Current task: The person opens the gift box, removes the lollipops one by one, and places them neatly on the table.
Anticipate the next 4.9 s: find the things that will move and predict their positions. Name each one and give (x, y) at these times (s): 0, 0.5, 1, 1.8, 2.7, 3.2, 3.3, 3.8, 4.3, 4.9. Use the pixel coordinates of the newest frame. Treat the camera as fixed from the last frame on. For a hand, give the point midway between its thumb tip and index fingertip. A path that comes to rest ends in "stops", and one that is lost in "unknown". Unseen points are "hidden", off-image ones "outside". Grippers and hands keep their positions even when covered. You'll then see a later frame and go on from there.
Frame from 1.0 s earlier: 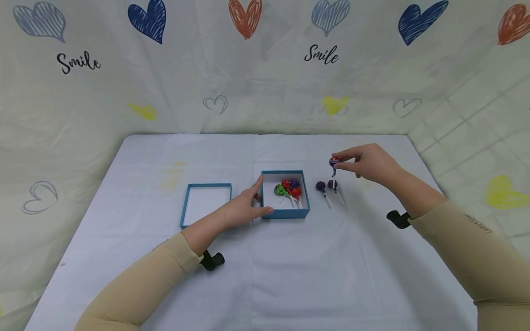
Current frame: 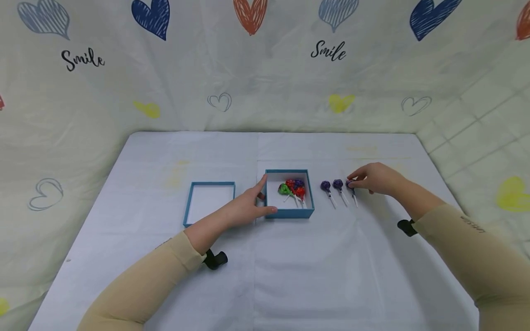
green lollipop: (284, 190) (284, 190) (284, 190) (284, 190) (283, 191) (282, 192) (282, 192) (282, 189) (283, 177) (311, 167)
right hand: (356, 184) (357, 181) (357, 177) (303, 179) (289, 191) (287, 194) (287, 195) (287, 192) (289, 178) (317, 168)

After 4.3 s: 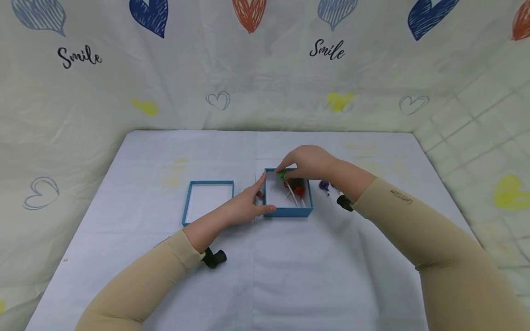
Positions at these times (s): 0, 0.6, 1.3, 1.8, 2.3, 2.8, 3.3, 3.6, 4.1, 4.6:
green lollipop: (282, 176) (310, 165) (367, 175) (366, 181) stops
right hand: (287, 177) (316, 166) (372, 175) (371, 182) (368, 183) (368, 179) (364, 175) (352, 172) (308, 174) (296, 181)

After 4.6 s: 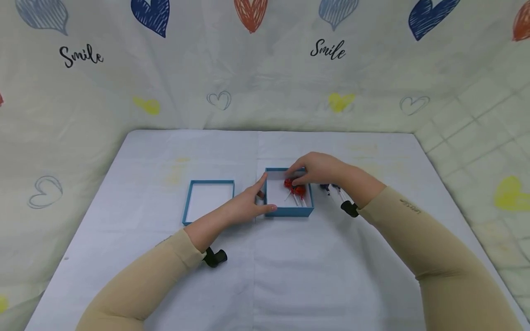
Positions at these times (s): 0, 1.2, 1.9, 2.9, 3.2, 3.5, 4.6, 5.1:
red lollipop: (288, 184) (285, 189) (283, 190) (284, 183) (287, 178) (298, 168) (380, 181) (379, 184)
right hand: (297, 181) (291, 191) (290, 193) (291, 184) (295, 179) (305, 170) (389, 183) (386, 186)

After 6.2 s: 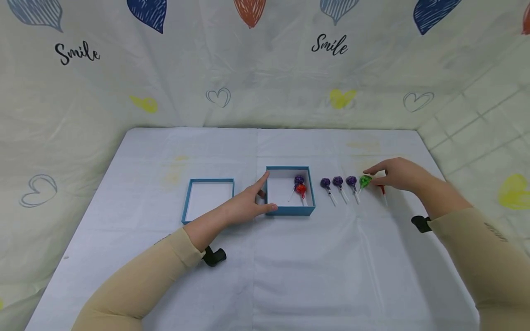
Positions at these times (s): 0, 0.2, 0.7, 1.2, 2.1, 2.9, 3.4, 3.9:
right hand: (375, 179) (372, 181) (373, 183) (371, 181) (348, 170) (305, 184) (305, 190) (306, 190)

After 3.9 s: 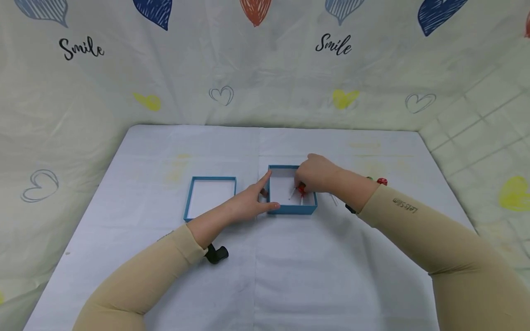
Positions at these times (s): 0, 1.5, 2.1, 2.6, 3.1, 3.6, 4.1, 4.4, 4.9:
red lollipop: (302, 189) (289, 189) (288, 188) (287, 190) (288, 182) (304, 167) (348, 166) (381, 175) (399, 181)
right hand: (308, 190) (294, 188) (294, 190) (294, 192) (294, 183) (311, 168) (356, 169) (390, 177) (407, 184)

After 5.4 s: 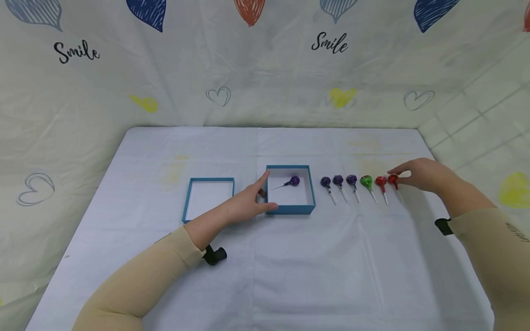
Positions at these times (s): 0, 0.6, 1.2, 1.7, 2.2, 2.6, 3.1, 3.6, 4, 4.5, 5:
right hand: (401, 180) (396, 173) (338, 167) (303, 176) (300, 183) stops

